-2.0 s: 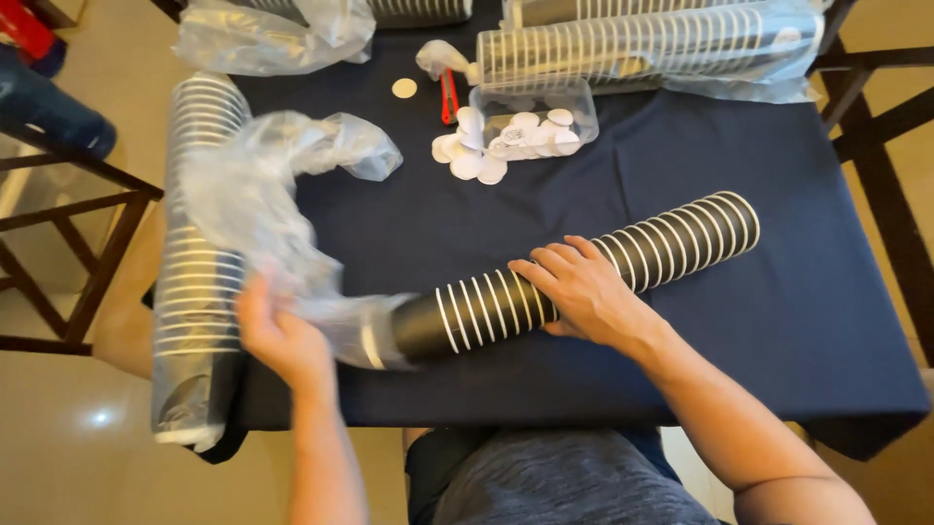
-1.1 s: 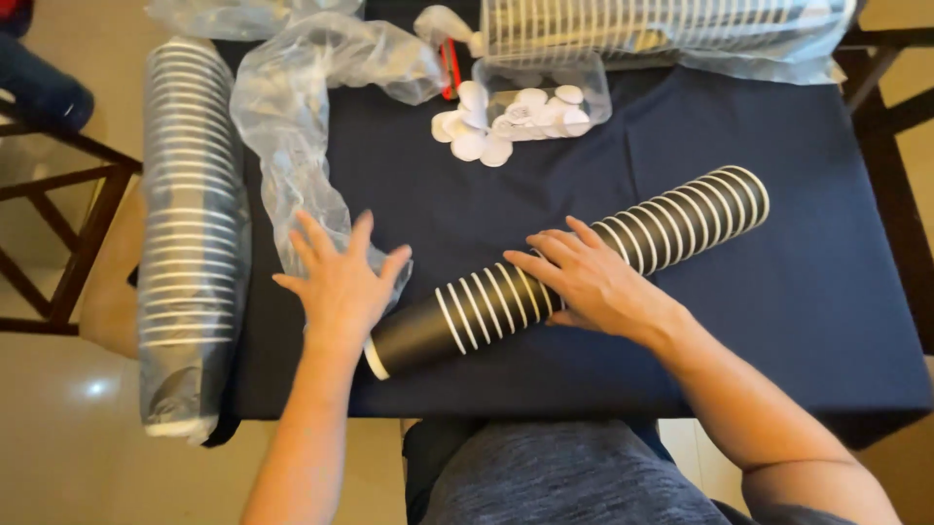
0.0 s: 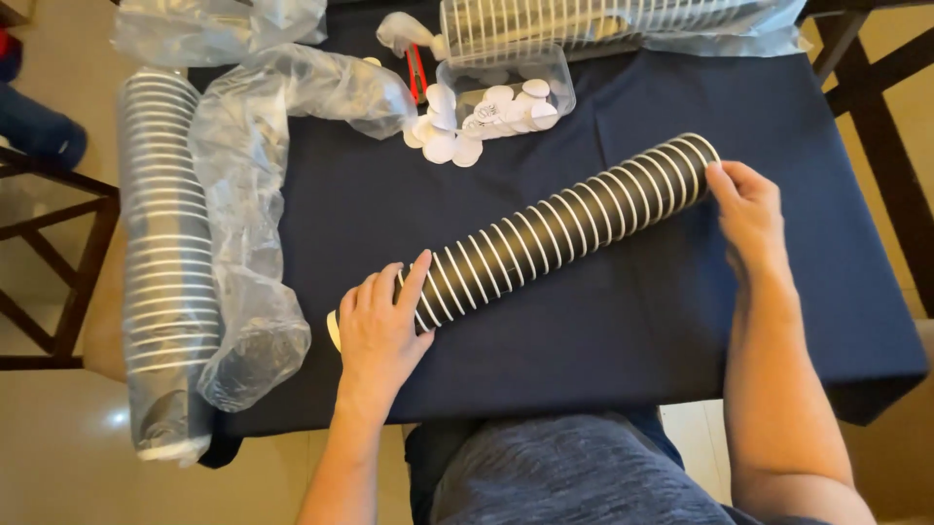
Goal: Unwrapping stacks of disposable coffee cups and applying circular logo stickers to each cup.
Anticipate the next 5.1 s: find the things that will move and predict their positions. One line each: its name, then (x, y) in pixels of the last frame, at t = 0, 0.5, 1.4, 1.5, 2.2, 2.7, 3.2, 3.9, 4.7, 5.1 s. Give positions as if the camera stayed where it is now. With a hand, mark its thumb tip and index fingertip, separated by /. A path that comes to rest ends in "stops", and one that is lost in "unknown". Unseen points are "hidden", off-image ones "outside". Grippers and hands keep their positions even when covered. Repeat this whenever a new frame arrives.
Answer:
unwrapped stack of black paper cups: (531, 244) (522, 245) (469, 241) (467, 243) (470, 243) (470, 236) (476, 240) (495, 215) (549, 171) (549, 163)
left hand: (420, 329)/(423, 254) (395, 288)/(413, 214) (469, 304)/(516, 206) (472, 305)/(520, 210) (461, 290)/(506, 206) (458, 274)/(497, 208) (458, 274)/(494, 209) (494, 247)/(521, 172) (433, 250)/(409, 148) (390, 226)/(365, 168)
right hand: (712, 165)/(701, 172) (722, 229)/(719, 241) (629, 298)/(629, 262) (629, 298)/(628, 261) (628, 297)/(628, 262) (628, 288)/(635, 263) (629, 289)/(649, 271) (667, 205)/(673, 193) (569, 188)/(590, 116) (463, 224)/(426, 152)

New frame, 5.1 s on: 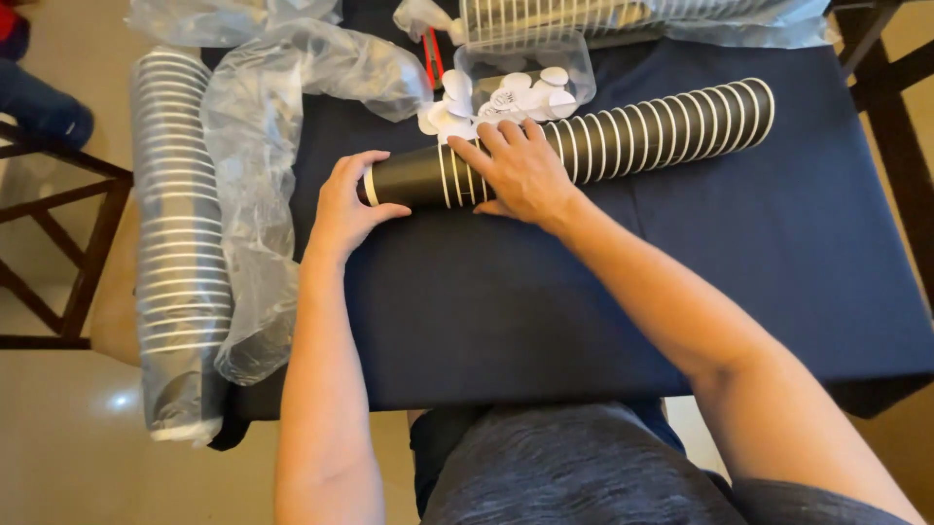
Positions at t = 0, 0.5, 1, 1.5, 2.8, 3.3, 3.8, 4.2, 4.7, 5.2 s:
unwrapped stack of black paper cups: (569, 152) (569, 161) (572, 165) (576, 161) (539, 152) (530, 150) (536, 142) stops
single black paper cup: hidden hidden hidden hidden (738, 103) (820, 123) (532, 239) (531, 239) (543, 232) (551, 231)
left hand: (406, 212)/(383, 153) (423, 223)/(433, 146) (418, 220)/(426, 153) (419, 233)/(431, 144) (385, 207)/(401, 140) (426, 221)/(419, 110) (568, 283)/(490, 195) (547, 276)/(514, 205) (546, 272)/(518, 205) (553, 278)/(519, 202)
right hand: (480, 212)/(446, 137) (468, 215)/(447, 141) (462, 216)/(451, 143) (465, 219)/(454, 145) (726, 116)/(740, 124) (861, 133)/(866, 141) (535, 287)/(534, 252) (545, 67)/(534, 74) (548, 58)/(536, 56) (586, 96)/(598, 65)

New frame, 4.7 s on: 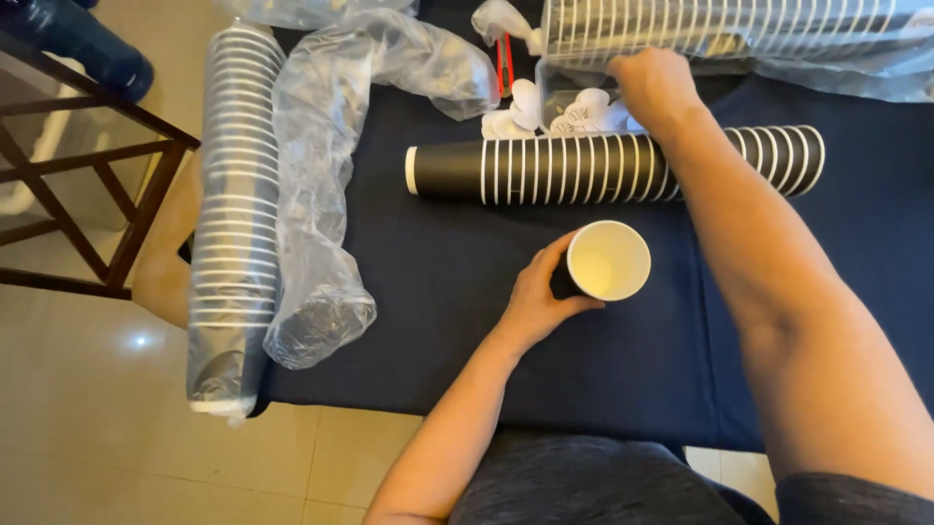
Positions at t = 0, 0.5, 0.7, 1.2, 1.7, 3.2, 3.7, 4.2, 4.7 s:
round white logo sticker: hidden (666, 143) (682, 246) (629, 370) (628, 361) (612, 376) stops
left hand: (599, 304)/(579, 231) (605, 312)/(582, 229) (607, 330)/(544, 228) (628, 377)/(623, 336) (631, 370)/(617, 335) (629, 379)/(616, 354) stops
right hand: (626, 79)/(614, 74) (672, 131)/(690, 100) (689, 235)/(706, 201) (627, 362)/(625, 347) (637, 366)/(646, 326) (635, 384)/(634, 314) (632, 384)/(633, 317) (632, 390)/(629, 319) (630, 391)/(628, 324)

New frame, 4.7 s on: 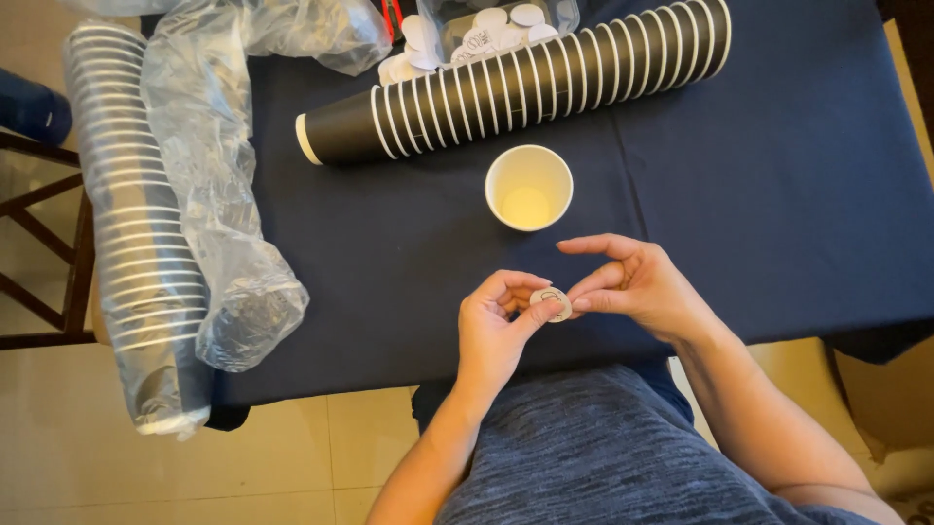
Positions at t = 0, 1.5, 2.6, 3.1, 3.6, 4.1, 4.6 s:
right hand: (573, 312)/(562, 245) (581, 310)/(569, 228) (577, 309)/(566, 236) (575, 308)/(567, 232) (571, 298)/(573, 224) (565, 308)/(565, 229) (569, 304)/(568, 230)

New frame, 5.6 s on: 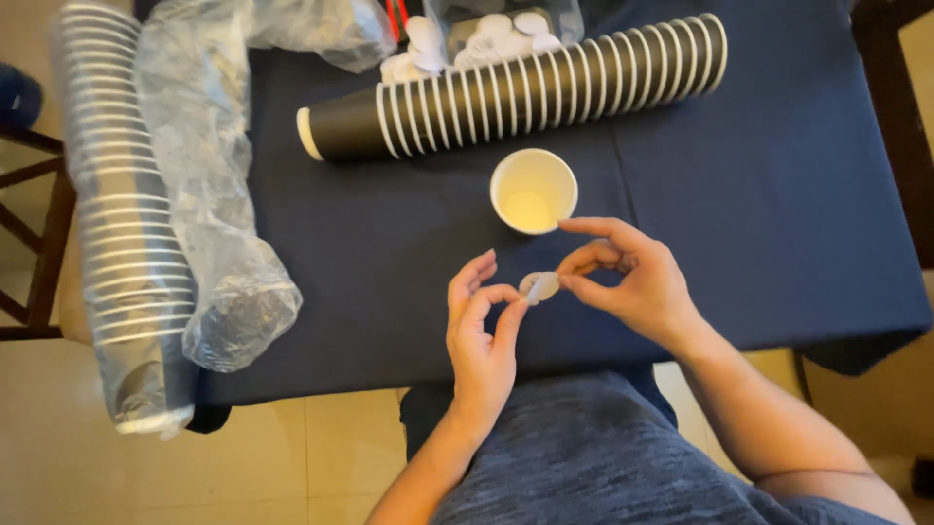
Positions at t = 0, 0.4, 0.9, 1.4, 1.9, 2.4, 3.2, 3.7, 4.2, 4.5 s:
single black paper cup: (533, 193) (533, 193) (533, 193) (533, 193) (533, 193) (533, 193) (534, 200) (541, 223) (542, 212) (564, 217)
round white logo sticker: (533, 290) (475, 273) (466, 266) (475, 258) (488, 255) (525, 270) (638, 221) (632, 220) (647, 242) (656, 229)
round white sticker backing paper: (544, 284) (482, 117) (417, 46) (417, 42) hidden hidden hidden hidden hidden hidden
left hand: (521, 299)/(518, 307) (455, 290)/(458, 293) (452, 284)/(452, 282) (464, 273)/(467, 272) (480, 275)/(492, 297) (534, 296)/(573, 324) (545, 269)/(510, 161) (543, 234)/(543, 196) (573, 243)/(489, 171) (543, 234)/(509, 179)
right hand: (568, 287)/(562, 225) (506, 111)/(498, 82) (430, 49)/(410, 38) (438, 37)/(412, 33) (496, 175)/(515, 176) (543, 289)/(544, 280) (648, 223)/(650, 228) (640, 225)/(637, 229) (649, 241)/(646, 245) (655, 235)/(648, 238)

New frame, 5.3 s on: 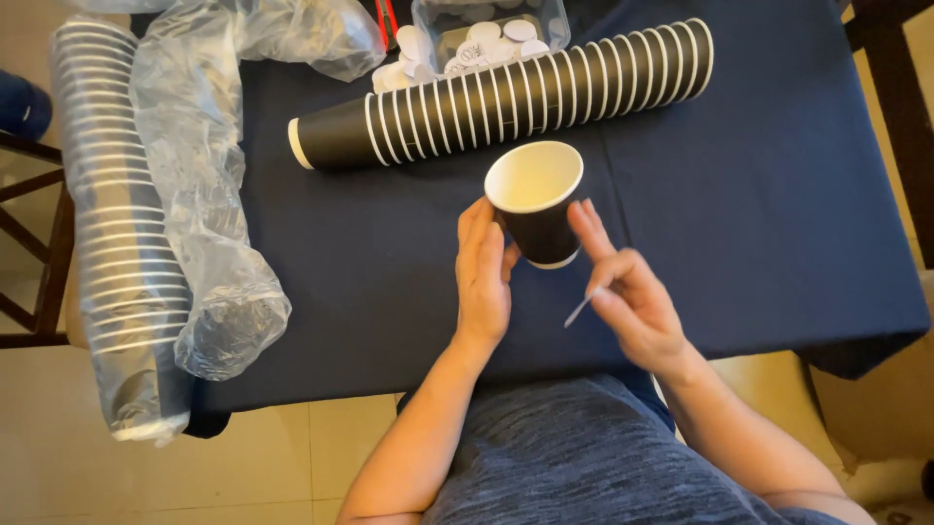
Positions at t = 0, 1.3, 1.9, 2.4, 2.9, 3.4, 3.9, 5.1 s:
single black paper cup: (539, 206) (536, 239) (537, 239) (536, 241) (550, 248) (554, 254) (559, 261) (556, 238)
round white logo sticker: (578, 309) (548, 259) (548, 254) (546, 258) (554, 263) (562, 274) (566, 278) (565, 267)
left hand: (499, 230)/(492, 192) (517, 245)/(498, 189) (538, 253)/(498, 194) (539, 254)/(497, 197) (544, 257)/(509, 199) (539, 257)/(516, 201) (534, 257)/(525, 207) (528, 256)/(500, 197)
right hand: (596, 290)/(602, 297) (567, 251)/(571, 254) (563, 251)/(567, 253) (563, 255)/(568, 255) (556, 249)/(577, 178) (568, 282)/(578, 191) (541, 289)/(574, 208) (547, 278)/(573, 181)

